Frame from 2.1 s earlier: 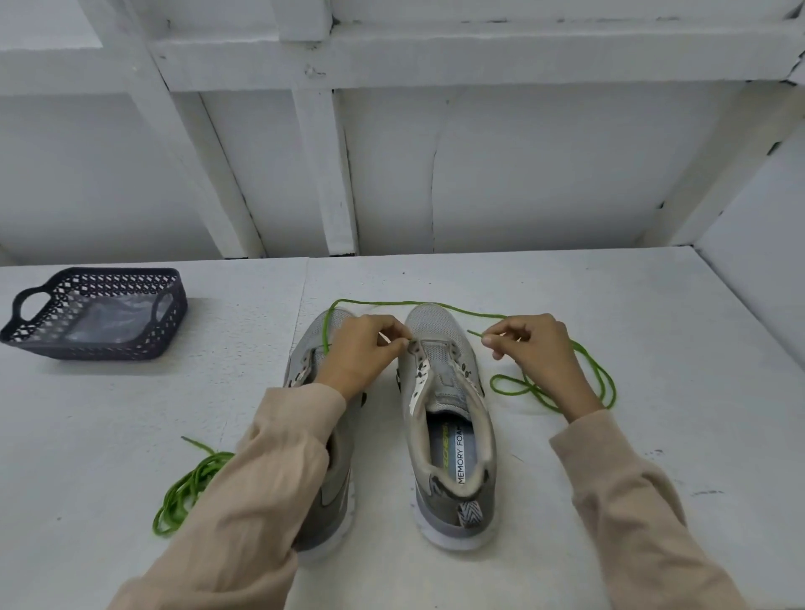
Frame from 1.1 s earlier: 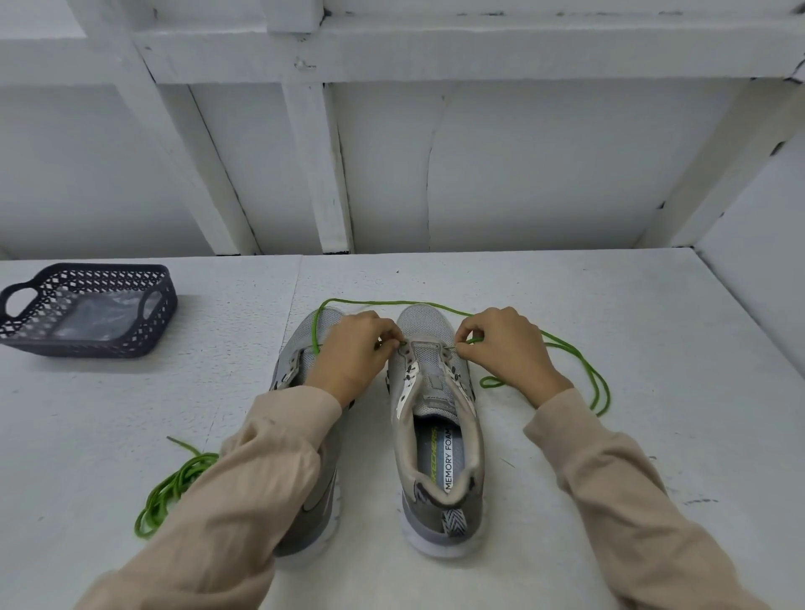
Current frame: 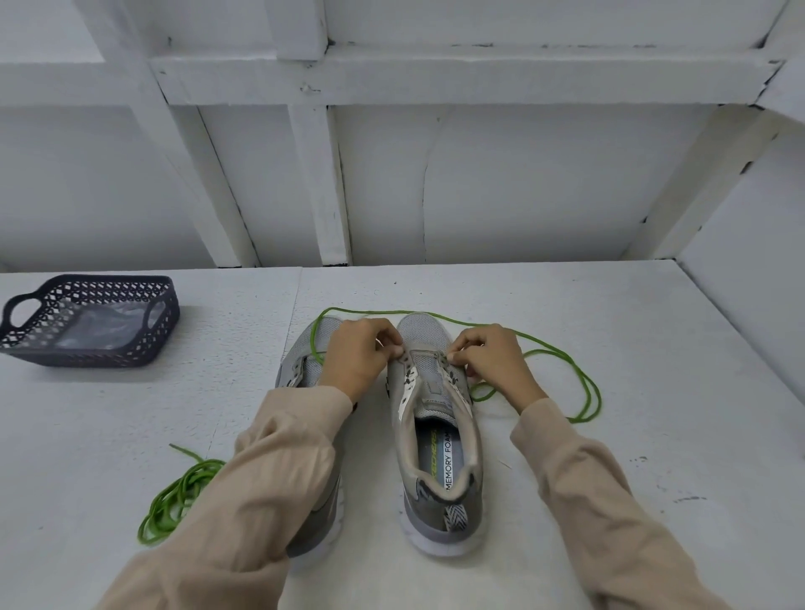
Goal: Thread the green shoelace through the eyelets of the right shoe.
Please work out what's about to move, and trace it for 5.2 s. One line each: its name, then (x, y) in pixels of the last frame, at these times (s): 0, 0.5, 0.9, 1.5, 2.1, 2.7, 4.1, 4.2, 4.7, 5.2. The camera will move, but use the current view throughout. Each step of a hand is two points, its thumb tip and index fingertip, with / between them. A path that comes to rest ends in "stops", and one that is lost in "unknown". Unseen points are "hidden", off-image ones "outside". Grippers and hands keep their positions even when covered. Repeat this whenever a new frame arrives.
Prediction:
green shoelace: (475, 325) (496, 329) (511, 332) (505, 331) (509, 332) (515, 335) (454, 324) (448, 322) (442, 287) (465, 347)
left hand: (399, 351)/(401, 348) (430, 343)/(413, 327) (403, 351)/(419, 352) (411, 342)/(411, 336) (423, 341)/(419, 336) (425, 345)/(407, 333) (452, 358)/(442, 333) (453, 359)/(442, 334) (449, 359)/(441, 337) (443, 362)/(442, 339)
right hand: (455, 361)/(449, 359) (442, 346)/(457, 364) (447, 359)/(447, 361) (444, 345)/(440, 346) (431, 344)/(427, 332) (429, 345)/(422, 331) (436, 285)/(427, 283) (435, 268)/(427, 267) (463, 114)/(457, 106) (440, 307)/(439, 303)

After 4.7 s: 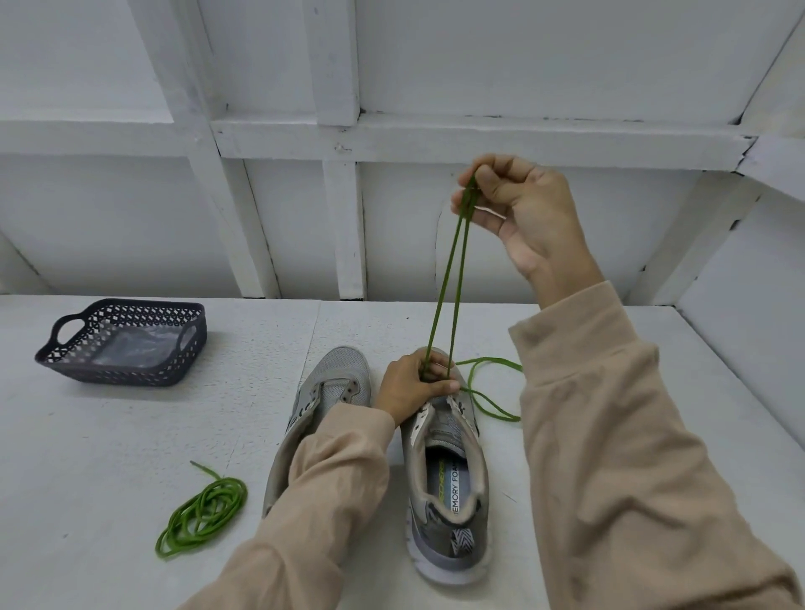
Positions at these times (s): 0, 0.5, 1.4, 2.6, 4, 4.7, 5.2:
green shoelace: (454, 321) (472, 381) (487, 377) (473, 354) (449, 302) (449, 345) (457, 351)
left hand: (458, 391)/(450, 369) (451, 393)/(451, 371) (454, 390)/(452, 372) (449, 372)/(454, 381) (454, 387)/(453, 377) (455, 383)/(453, 374) (449, 373)/(443, 367)
right hand: (475, 178)/(470, 172) (450, 342)/(449, 338) (487, 327)/(508, 327) (448, 286)/(477, 285) (453, 199)/(456, 204) (448, 309)/(448, 295) (473, 373)/(470, 378)

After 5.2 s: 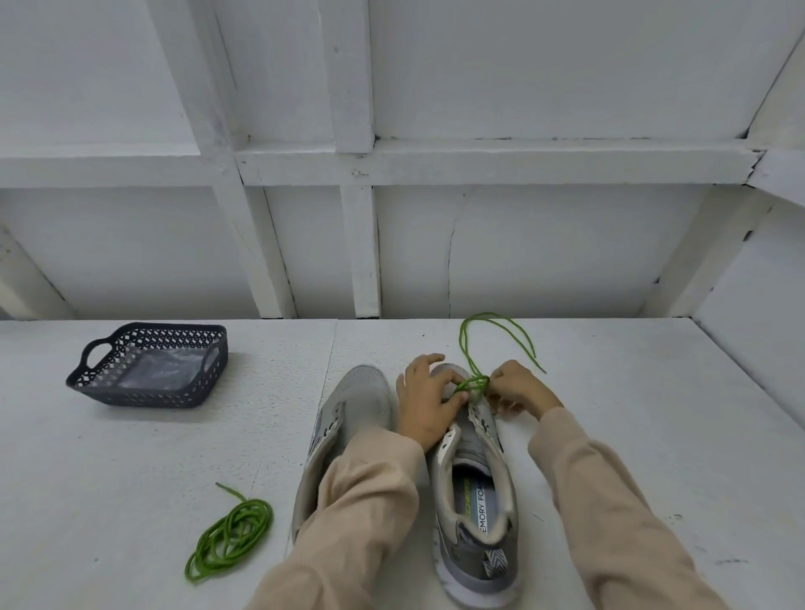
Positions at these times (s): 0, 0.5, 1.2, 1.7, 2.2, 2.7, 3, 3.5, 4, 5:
green shoelace: (475, 367) (453, 360) (467, 363) (464, 351) (461, 354) (463, 355) (467, 320) (451, 331) (460, 353) (457, 346)
left hand: (470, 390)/(462, 384) (465, 398)/(459, 390) (472, 393)/(466, 385) (472, 397)/(465, 383) (472, 404)/(473, 378) (474, 409)/(476, 384) (476, 411)/(475, 383) (480, 411)/(481, 382) (484, 411)/(473, 371) (475, 411)/(450, 341)
right hand: (492, 389)/(490, 394) (454, 312)/(451, 316) (466, 355)/(485, 380) (457, 362)/(465, 366) (455, 350)/(449, 352) (453, 324)/(448, 328) (461, 267)/(455, 271) (450, 269)/(440, 274) (454, 384)/(454, 377) (457, 361)/(464, 362)

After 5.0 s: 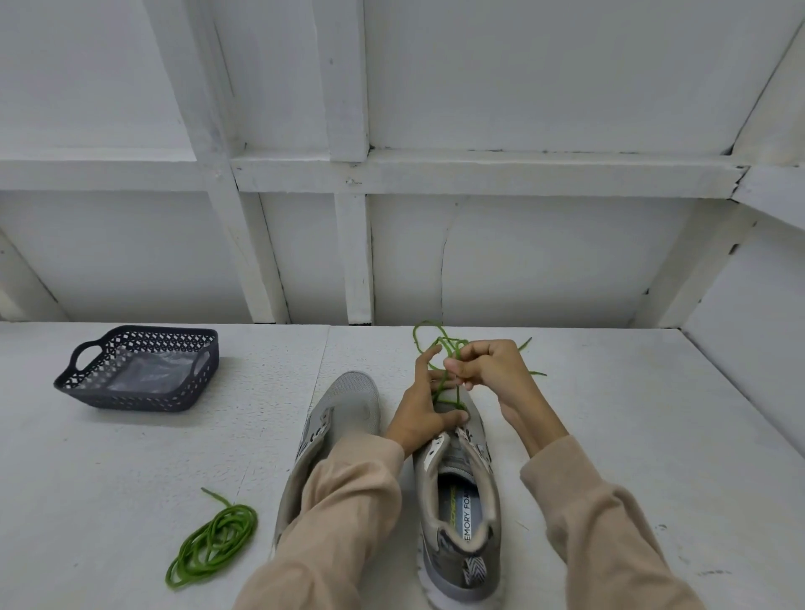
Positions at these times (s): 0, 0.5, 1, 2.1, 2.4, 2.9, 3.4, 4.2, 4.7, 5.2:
green shoelace: (445, 353) (445, 349) (454, 365) (450, 365) (455, 365) (463, 375) (450, 368) (442, 387) (435, 392) (434, 393)
left hand: (463, 418)/(440, 349) (457, 390)/(450, 380) (460, 339)/(466, 348) (398, 320)/(407, 324) (390, 321)/(395, 321) (385, 364)/(388, 363) (438, 301)/(437, 313) (395, 309)/(406, 307) (426, 400)/(424, 399) (416, 400)/(420, 398)
right hand: (445, 369)/(452, 369) (446, 353)/(445, 358) (466, 330)/(480, 354) (585, 295)/(583, 311) (543, 430)/(555, 448) (553, 382)/(563, 374) (493, 315)/(492, 317) (478, 359)/(473, 355) (479, 420)/(477, 420) (474, 419)/(476, 416)

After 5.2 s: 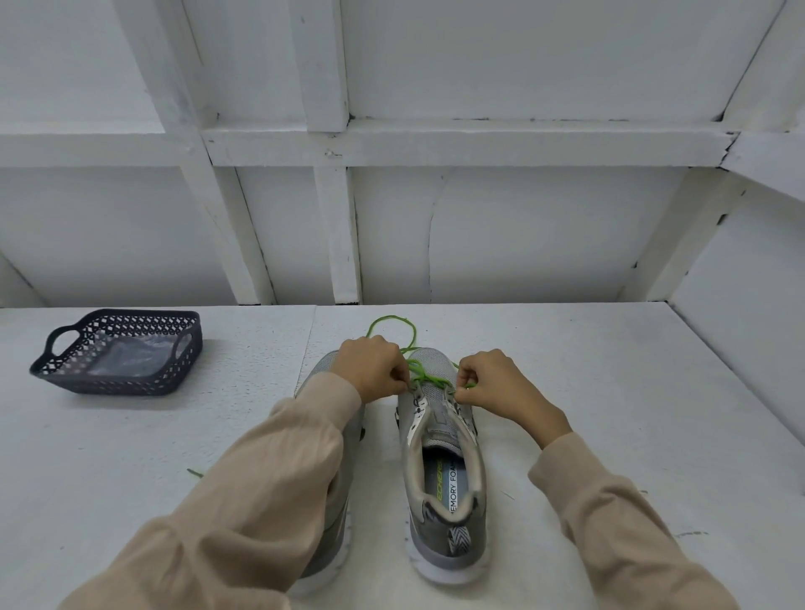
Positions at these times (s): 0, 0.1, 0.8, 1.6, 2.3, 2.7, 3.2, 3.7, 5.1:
green shoelace: (420, 370) (420, 370) (422, 374) (422, 373) (412, 342) (413, 345) (415, 345) (432, 380) (435, 337)
left hand: (402, 377)/(407, 375) (403, 377)/(407, 376) (407, 383)/(413, 380) (433, 387)/(410, 382) (413, 372)/(416, 364) (425, 383)/(431, 378) (429, 376)/(417, 362) (441, 370)/(440, 338) (443, 363)/(457, 381)
right hand: (460, 394)/(462, 392) (460, 394)/(463, 393) (459, 393)/(462, 391) (438, 395)/(453, 384) (447, 371)/(437, 364) (439, 381)/(436, 378) (432, 378)/(427, 363) (436, 372)/(433, 368) (440, 263)/(442, 229)

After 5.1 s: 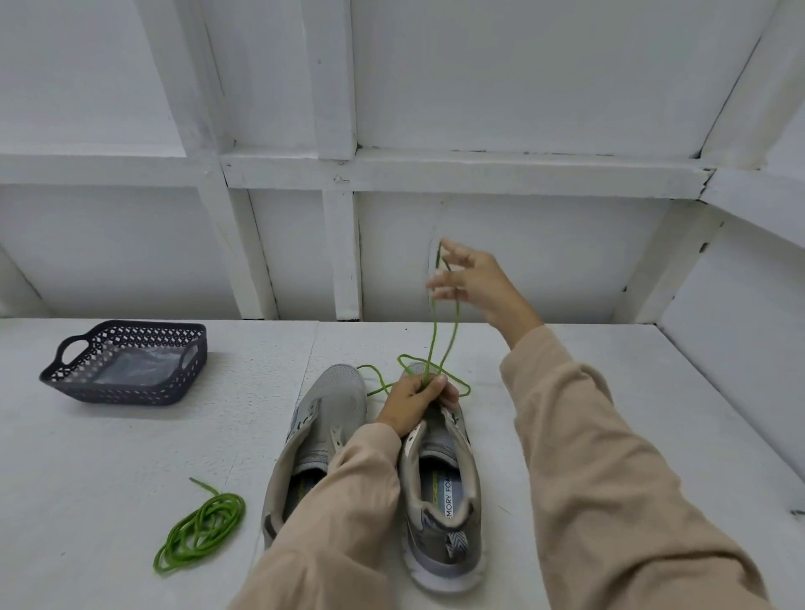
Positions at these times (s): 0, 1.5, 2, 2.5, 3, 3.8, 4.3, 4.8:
green shoelace: (434, 352) (453, 287) (437, 355) (438, 348) (435, 329) (437, 328) (433, 333) (441, 347)
left hand: (441, 378)/(454, 396) (450, 389)/(453, 398) (445, 380)/(453, 397) (449, 388)/(452, 395) (447, 390)/(450, 391) (451, 399)/(449, 384) (437, 310)/(438, 312) (408, 287)/(414, 272)
right hand: (439, 282)/(442, 250) (460, 190)/(464, 188) (431, 307)/(455, 309) (428, 368)/(438, 377) (426, 303)/(433, 309) (433, 280)/(428, 287) (424, 290)/(429, 278) (490, 295)/(491, 274)

